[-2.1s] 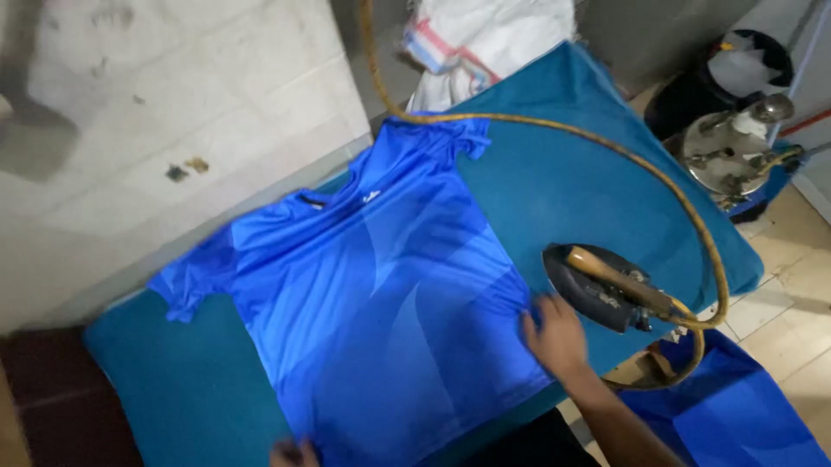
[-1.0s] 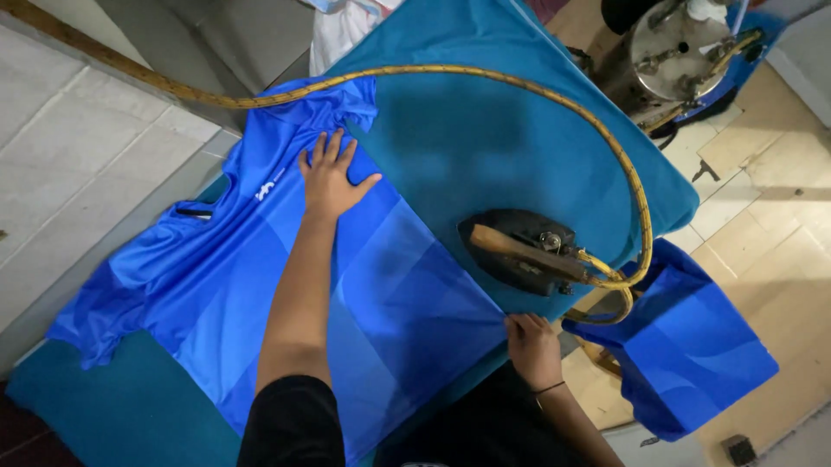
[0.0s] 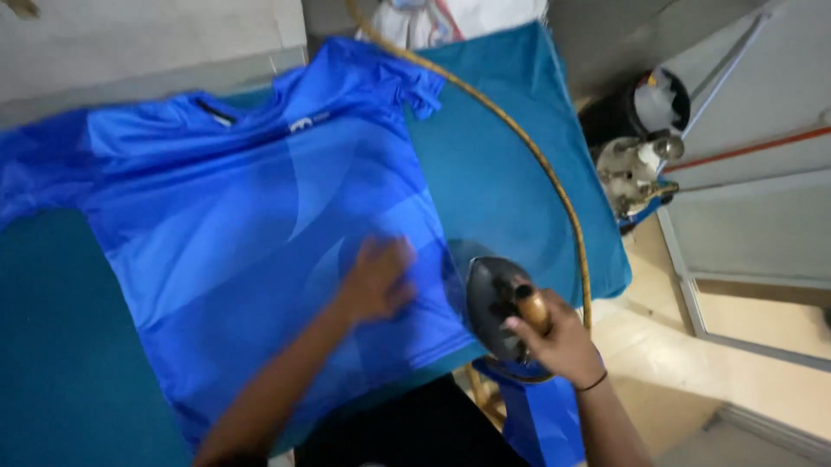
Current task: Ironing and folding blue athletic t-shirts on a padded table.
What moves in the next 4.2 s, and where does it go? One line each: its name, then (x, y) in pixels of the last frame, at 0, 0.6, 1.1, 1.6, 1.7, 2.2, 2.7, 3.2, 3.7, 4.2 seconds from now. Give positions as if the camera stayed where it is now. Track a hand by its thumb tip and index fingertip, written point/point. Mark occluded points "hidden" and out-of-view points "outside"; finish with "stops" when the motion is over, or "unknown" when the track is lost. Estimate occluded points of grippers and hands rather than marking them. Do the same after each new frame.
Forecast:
blue athletic t-shirt: (279, 240) (311, 218) (266, 239) (272, 259) (281, 268) (285, 250) (295, 249) (293, 244) (295, 263) (289, 265)
black steam iron with wooden handle: (509, 311) (464, 296) (402, 159) (413, 213) (425, 241) (460, 314) (460, 325) (423, 338) (438, 331) (343, 396)
left hand: (416, 294)/(416, 257) (404, 155)/(420, 131) (447, 304)/(448, 274) (458, 402)/(460, 359) (407, 392)/(397, 364) (202, 461)/outside (213, 455)/(203, 449) (216, 458)/(204, 455) (229, 458)/(222, 460) (235, 463)/outside
right hand: (504, 321)/(515, 290) (450, 288)/(471, 272) (385, 139)/(403, 119) (394, 198)/(409, 181) (408, 233)/(422, 216) (443, 335)/(445, 305) (449, 360)/(440, 330) (412, 358)/(415, 339) (425, 362)/(421, 333) (323, 437)/(312, 409)

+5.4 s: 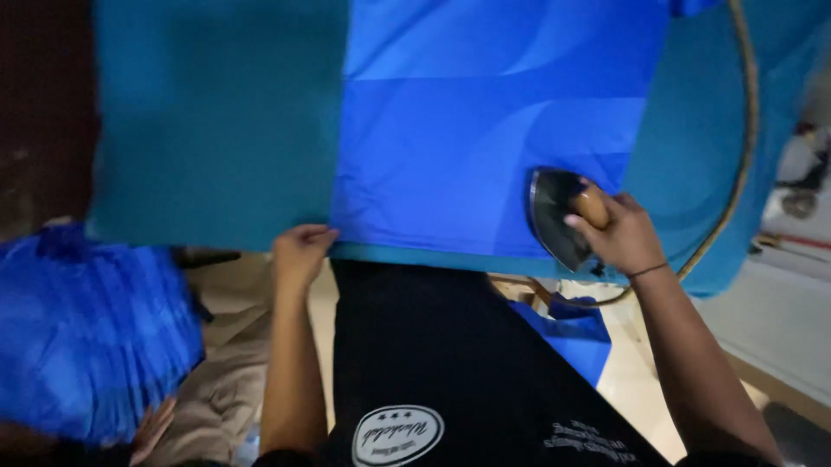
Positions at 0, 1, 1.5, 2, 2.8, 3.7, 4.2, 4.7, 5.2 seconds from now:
blue athletic t-shirt: (493, 104) (494, 79) (487, 54) (436, 8) (451, 56) (462, 66) (502, 72) (513, 80) (522, 80)
black steam iron with wooden handle: (571, 221) (363, 223) (365, 214) (371, 129) (328, 44) (316, 206) (446, 177) (563, 218) (468, 208)
left hand: (335, 229)/(323, 227) outside outside outside (305, 231)/(297, 240) (245, 234)/(245, 241) (377, 256)/(349, 212) (354, 224)/(321, 195) (328, 193)/(317, 182)
right hand: (564, 221)/(583, 182) (317, 271)/(316, 223) (331, 257)/(331, 218) (356, 118)/(374, 105) (275, 21)/outside (274, 239)/(293, 202) (429, 157)/(451, 124) (565, 196)/(587, 183) (435, 231)/(445, 198)

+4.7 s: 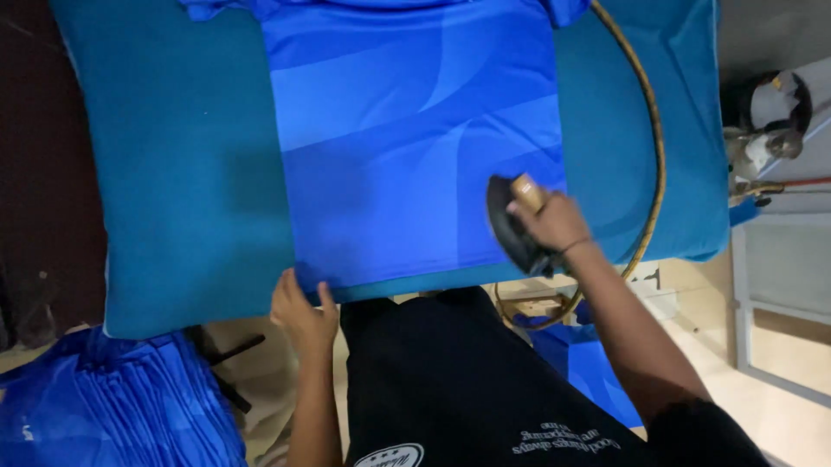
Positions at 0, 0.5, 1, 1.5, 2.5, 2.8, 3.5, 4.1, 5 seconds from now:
blue athletic t-shirt: (415, 130) (443, 121) (432, 117) (435, 113) (463, 102) (473, 104) (437, 113) (434, 116) (430, 136)
black steam iron with wooden handle: (525, 226) (424, 243) (594, 188) (629, 183) (571, 217) (570, 187) (484, 222) (426, 61) (528, 147)
left hand: (330, 284)/(294, 267) (308, 262)/(297, 256) (348, 267)/(316, 246) (311, 265)/(304, 269) (506, 131)/(515, 102) (581, 81)/(602, 65) (339, 59)/(339, 23) (305, 28)/outside (362, 248)/(337, 217)
right hand: (511, 208)/(531, 189) (394, 272)/(398, 240) (584, 163)/(611, 138) (583, 222)/(592, 226) (570, 219)/(577, 201) (566, 183)/(576, 150) (475, 238)/(459, 210) (408, 67)/(393, 29) (527, 120)/(546, 110)

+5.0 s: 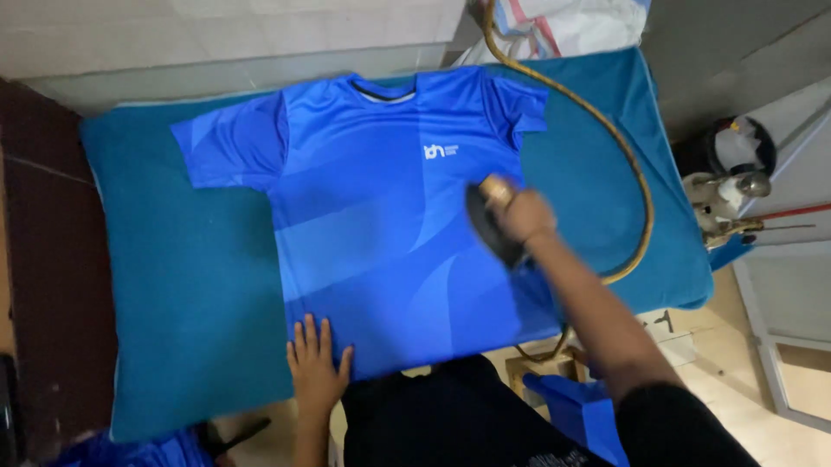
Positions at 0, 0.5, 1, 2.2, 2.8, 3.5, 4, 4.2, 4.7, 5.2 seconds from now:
blue athletic t-shirt: (403, 227) (397, 228) (413, 269) (425, 268) (402, 257) (385, 261) (370, 289) (381, 290) (384, 279) (370, 284)
black steam iron with wooden handle: (497, 223) (575, 188) (575, 188) (424, 269) (373, 201) (312, 174) (302, 191) stops
left hand: (347, 344)/(320, 316) (289, 330)/(282, 333) (303, 432)/(309, 423) (326, 200)/(315, 193) (313, 194)/(308, 198) (263, 262)/(260, 252) (245, 324)/(234, 331) (262, 336)/(240, 337) (260, 339)/(250, 341) (238, 340)/(224, 342)
right hand: (489, 204)/(506, 193) (539, 254)/(556, 249) (557, 357)/(557, 356) (414, 246)/(429, 228) (354, 186)/(362, 161) (290, 169)/(284, 134) (234, 287)/(218, 266) (219, 306)/(213, 305) (208, 296)/(207, 291) (189, 297)/(182, 299)

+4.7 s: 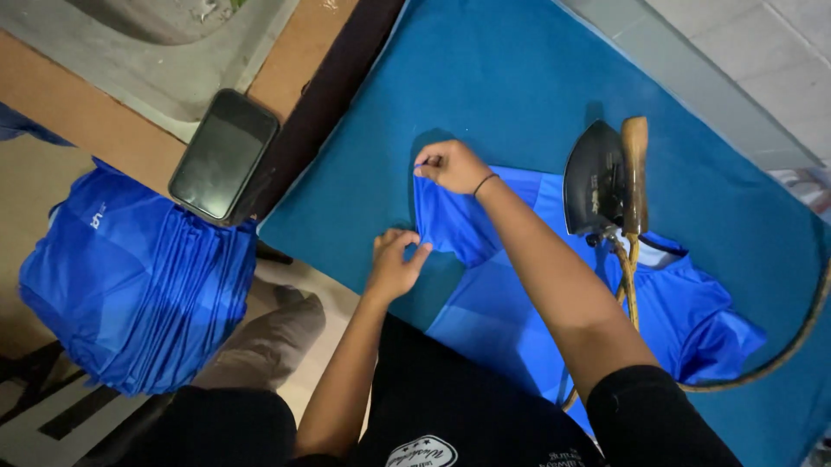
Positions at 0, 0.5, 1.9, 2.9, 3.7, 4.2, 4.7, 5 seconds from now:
blue athletic t-shirt: (571, 305) (571, 305) (584, 318) (569, 316) (570, 301) (566, 302) (576, 294) (564, 313)
black steam iron with wooden handle: (604, 179) (604, 179) (604, 179) (593, 193) (521, 232) (538, 197) (493, 245) (469, 200)
left hand: (427, 247)/(418, 240) (419, 236)/(408, 227) (406, 264)/(428, 199) (411, 267)/(431, 191) (415, 262)/(430, 183) (415, 259)/(431, 182) (419, 254)/(430, 197) (454, 314)/(447, 268)
right hand: (417, 173)/(418, 168) (417, 168)/(411, 164) (483, 297)/(483, 292) (603, 201)/(614, 187) (516, 237)/(521, 205) (533, 195)/(548, 165) (491, 263)/(487, 225) (460, 209)/(448, 172)

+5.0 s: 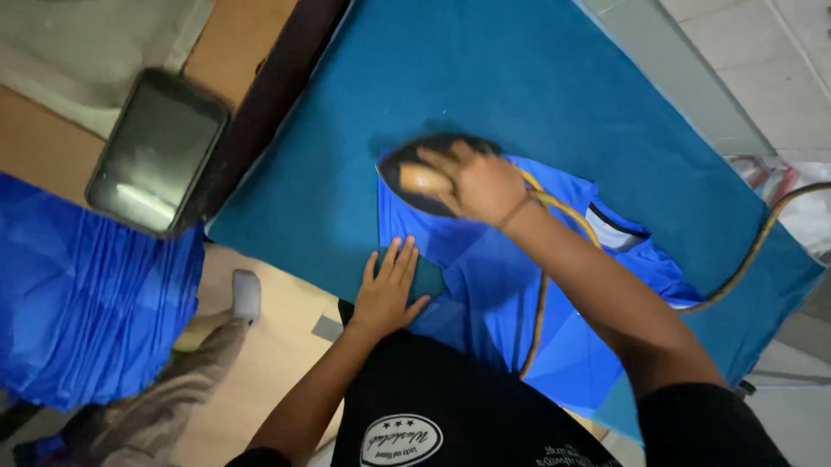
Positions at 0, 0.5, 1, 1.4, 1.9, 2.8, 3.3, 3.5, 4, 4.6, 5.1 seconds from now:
blue athletic t-shirt: (539, 292) (536, 287) (548, 304) (558, 301) (547, 300) (545, 299) (550, 310) (552, 302) (552, 289) (549, 284) (567, 297)
black steam iron with wooden handle: (441, 175) (399, 210) (426, 207) (440, 206) (440, 206) (440, 206) (432, 232) (428, 249) (403, 224) (389, 181) (622, 280)
left hand: (427, 297)/(418, 249) (437, 307)/(427, 293) (391, 250)/(386, 253) (402, 237)/(398, 242) (392, 239)/(389, 242) (445, 272)/(401, 247) (455, 284)/(406, 264) (471, 319)/(447, 300) (457, 316)/(446, 317) (454, 317)/(436, 313) (415, 169)/(407, 145)
right hand: (435, 187)/(422, 145) (395, 239)/(377, 209) (414, 257)/(429, 224) (450, 279)/(459, 279) (455, 283)/(460, 282) (467, 302)/(467, 291) (430, 237)/(416, 202) (423, 261)/(406, 224) (400, 240)/(377, 205) (377, 183)/(360, 135) (634, 286)/(667, 253)

